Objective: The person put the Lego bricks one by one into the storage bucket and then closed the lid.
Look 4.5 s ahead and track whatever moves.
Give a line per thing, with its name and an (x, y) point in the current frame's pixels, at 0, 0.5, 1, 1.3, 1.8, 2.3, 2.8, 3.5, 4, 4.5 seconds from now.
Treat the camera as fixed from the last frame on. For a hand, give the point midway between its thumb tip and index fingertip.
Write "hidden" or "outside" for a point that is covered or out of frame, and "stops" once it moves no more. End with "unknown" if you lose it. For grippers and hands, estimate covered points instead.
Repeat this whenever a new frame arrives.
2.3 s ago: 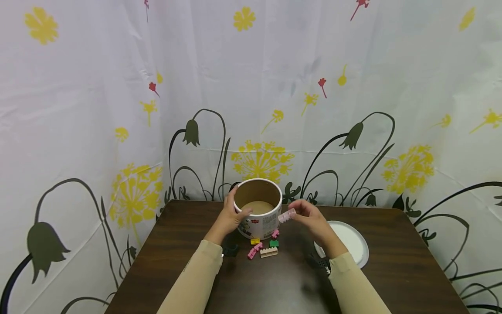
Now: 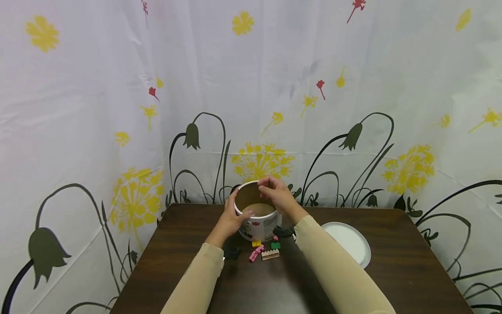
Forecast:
long beige Lego brick: (271, 255) (271, 255) (271, 255) (271, 255) (271, 255) (271, 261) (272, 262) (273, 264) (276, 247) (270, 219)
right hand: (249, 186) (257, 192) (265, 211) (264, 233) (264, 251) (265, 254) (265, 257) (264, 262) (267, 242) (264, 211)

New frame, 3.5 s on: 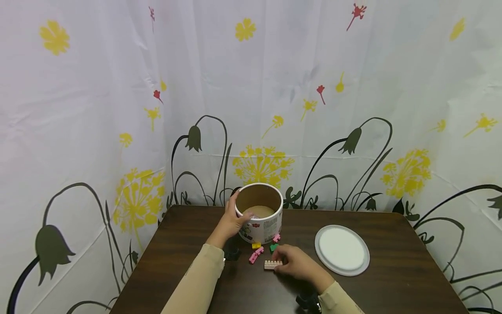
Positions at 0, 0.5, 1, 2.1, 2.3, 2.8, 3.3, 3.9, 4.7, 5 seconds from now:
long beige Lego brick: (273, 265) (276, 249) (270, 220) (252, 190) (254, 191) (252, 209) stops
right hand: (264, 263) (267, 243) (264, 212) (245, 183) (246, 182) (247, 181) (246, 181) (256, 192) (270, 237) (267, 245)

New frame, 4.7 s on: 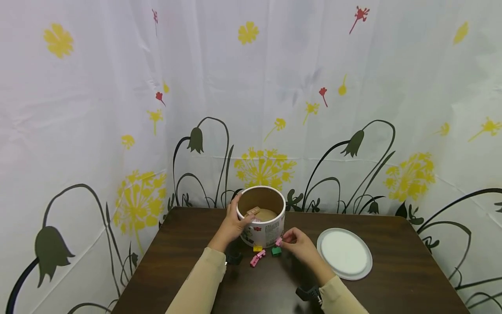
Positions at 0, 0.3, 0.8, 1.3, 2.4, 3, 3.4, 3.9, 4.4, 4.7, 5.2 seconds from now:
green Lego brick: (276, 251) (276, 251) (277, 250) (276, 252) (280, 255) (282, 251) (286, 239) (275, 199) (262, 184) (258, 190) hidden
right hand: (272, 240) (268, 248) (269, 249) (268, 250) (271, 251) (273, 248) (276, 235) (268, 195) (254, 180) (249, 185) (249, 186)

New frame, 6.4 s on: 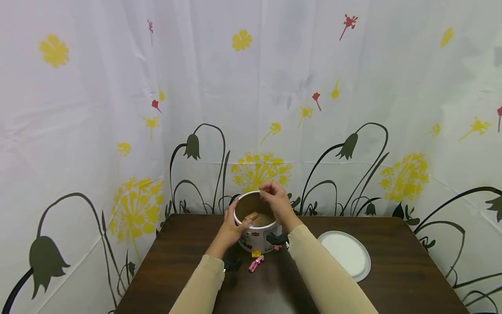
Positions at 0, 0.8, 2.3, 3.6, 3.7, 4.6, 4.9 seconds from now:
small pink Lego brick: (278, 248) (278, 248) (278, 245) (282, 250) (282, 251) (288, 238) (284, 210)
right hand: (250, 190) (261, 209) (267, 246) (271, 239) (270, 239) (276, 235) (273, 209)

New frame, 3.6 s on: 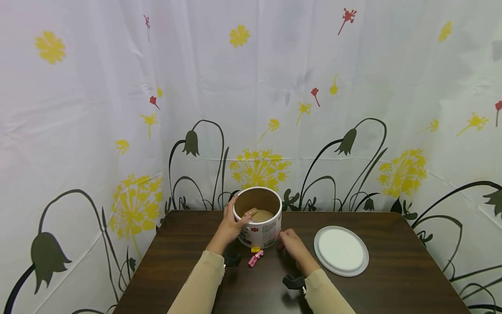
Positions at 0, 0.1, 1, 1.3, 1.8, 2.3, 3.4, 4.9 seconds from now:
small pink Lego brick: (281, 246) (281, 246) (287, 233) (283, 206) (263, 176) (254, 189) (264, 213) (264, 213)
right hand: (270, 235) (269, 235) (275, 231) (271, 205) (255, 177) (246, 184) (246, 186) (260, 205)

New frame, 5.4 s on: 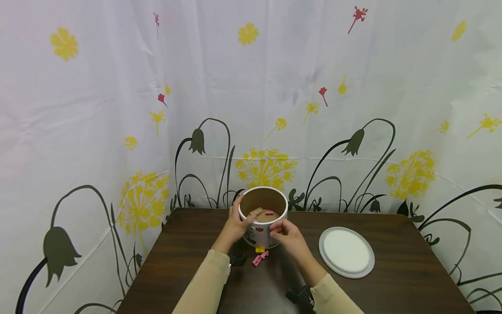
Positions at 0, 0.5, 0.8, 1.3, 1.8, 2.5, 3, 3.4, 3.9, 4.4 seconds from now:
small pink Lego brick: (264, 255) (264, 255) (264, 255) (266, 258) (266, 262) (269, 261) (272, 260) (278, 216) (270, 176) (260, 186)
right hand: (261, 229) (256, 250) (255, 254) (256, 260) (258, 261) (257, 259) (259, 258) (267, 215) (263, 177) (250, 186)

